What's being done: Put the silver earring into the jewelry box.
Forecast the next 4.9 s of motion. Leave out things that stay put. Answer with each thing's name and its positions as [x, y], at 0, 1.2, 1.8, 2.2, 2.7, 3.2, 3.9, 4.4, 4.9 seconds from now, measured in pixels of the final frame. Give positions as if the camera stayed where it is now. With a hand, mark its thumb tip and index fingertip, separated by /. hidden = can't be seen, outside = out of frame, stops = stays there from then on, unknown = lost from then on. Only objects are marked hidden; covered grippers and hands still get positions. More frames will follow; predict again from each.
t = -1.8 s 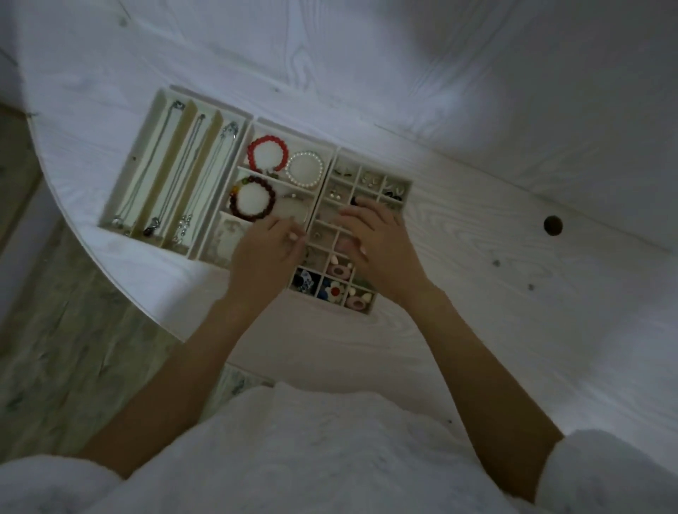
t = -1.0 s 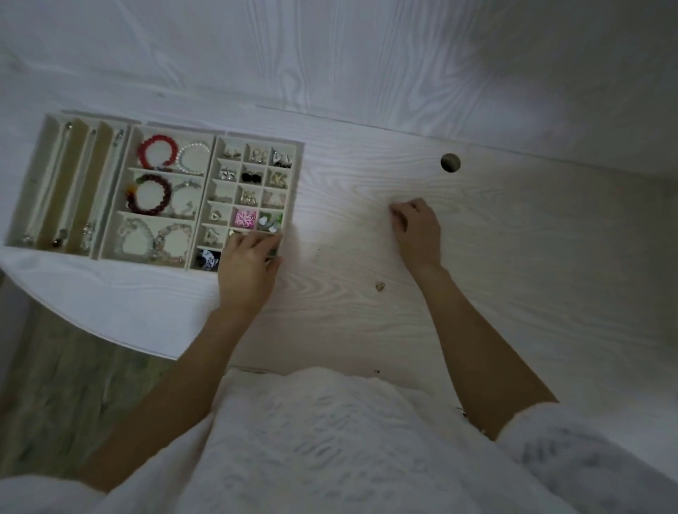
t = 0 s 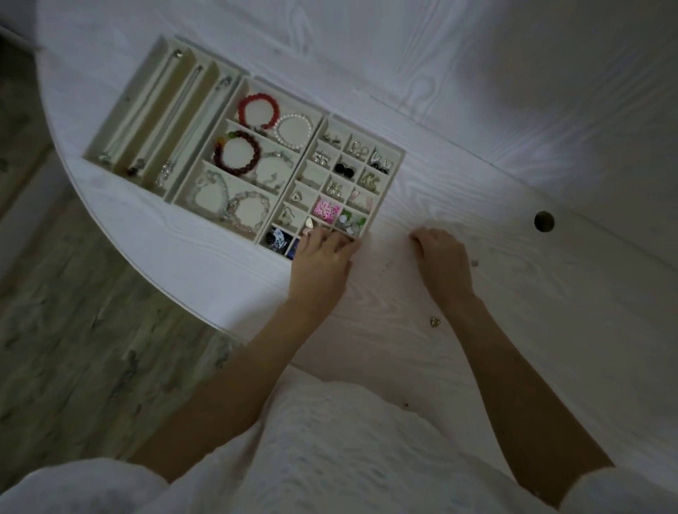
small silver earring: [412, 235] [385, 232] [328, 196] [294, 210] [298, 209] [290, 211] stops
left hand: [342, 266]/[352, 244] [269, 222]/[268, 211] [269, 221]/[270, 212] [269, 221]/[269, 213] [270, 221]/[269, 213] [270, 221]/[268, 214] [267, 228]/[264, 220] [264, 234]/[260, 226] [262, 234]/[258, 226]
right hand: [422, 243]/[417, 242] [392, 235]/[388, 233] [327, 195]/[332, 193] [295, 210]/[298, 208] [304, 204]/[306, 208] [300, 216]/[303, 215] [307, 204]/[305, 213] [305, 215]/[297, 215] [300, 218]/[300, 217]

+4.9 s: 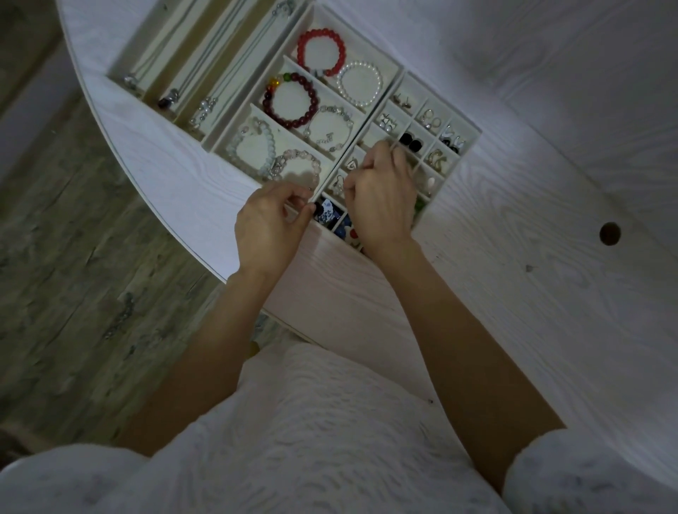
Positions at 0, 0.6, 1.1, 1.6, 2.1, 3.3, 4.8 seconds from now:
silver heart earring: hidden hidden [471, 320] [466, 281] [449, 263] [408, 131] [363, 170]
left hand: [312, 203]/[308, 193] [333, 224]/[332, 212] [388, 266]/[389, 257] [386, 269]/[389, 254] [361, 248]/[364, 236] [349, 155]/[342, 145] [336, 172]/[331, 160]
right hand: [353, 190]/[353, 189] [438, 233]/[433, 223] [465, 315]/[474, 310] [473, 284]/[464, 279] [454, 260]/[449, 256] [411, 129]/[409, 119] [365, 154]/[370, 153]

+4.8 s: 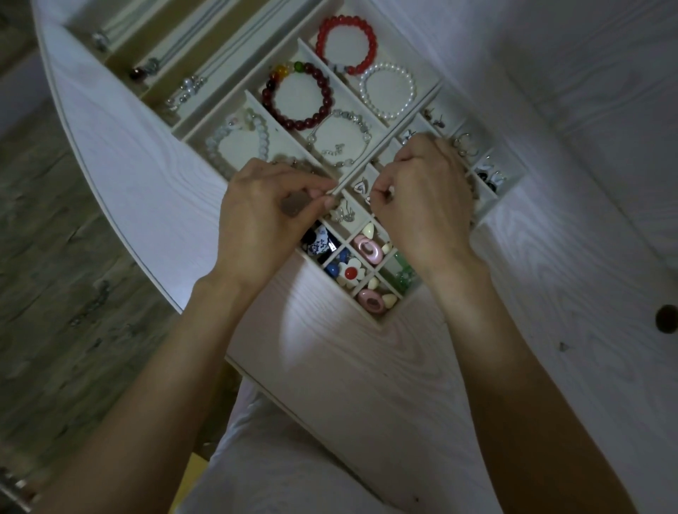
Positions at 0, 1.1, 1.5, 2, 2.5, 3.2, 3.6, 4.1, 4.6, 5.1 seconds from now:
small silver stud earring: [563, 347] [559, 332] [558, 327] [487, 297] [475, 211] [404, 157] [392, 160] stops
left hand: [337, 196]/[333, 179] [438, 272]/[426, 239] [432, 275]/[435, 249] [441, 278]/[438, 254] [330, 197]/[332, 168] [332, 189]/[338, 170] stops
right hand: [378, 178]/[384, 178] [556, 330]/[570, 312] [563, 334]/[561, 329] [492, 305]/[492, 300] [485, 215]/[481, 209] [411, 156]/[407, 153] [398, 155]/[395, 149] [401, 149]/[403, 144] [395, 159]/[397, 154] [397, 159]/[399, 149]

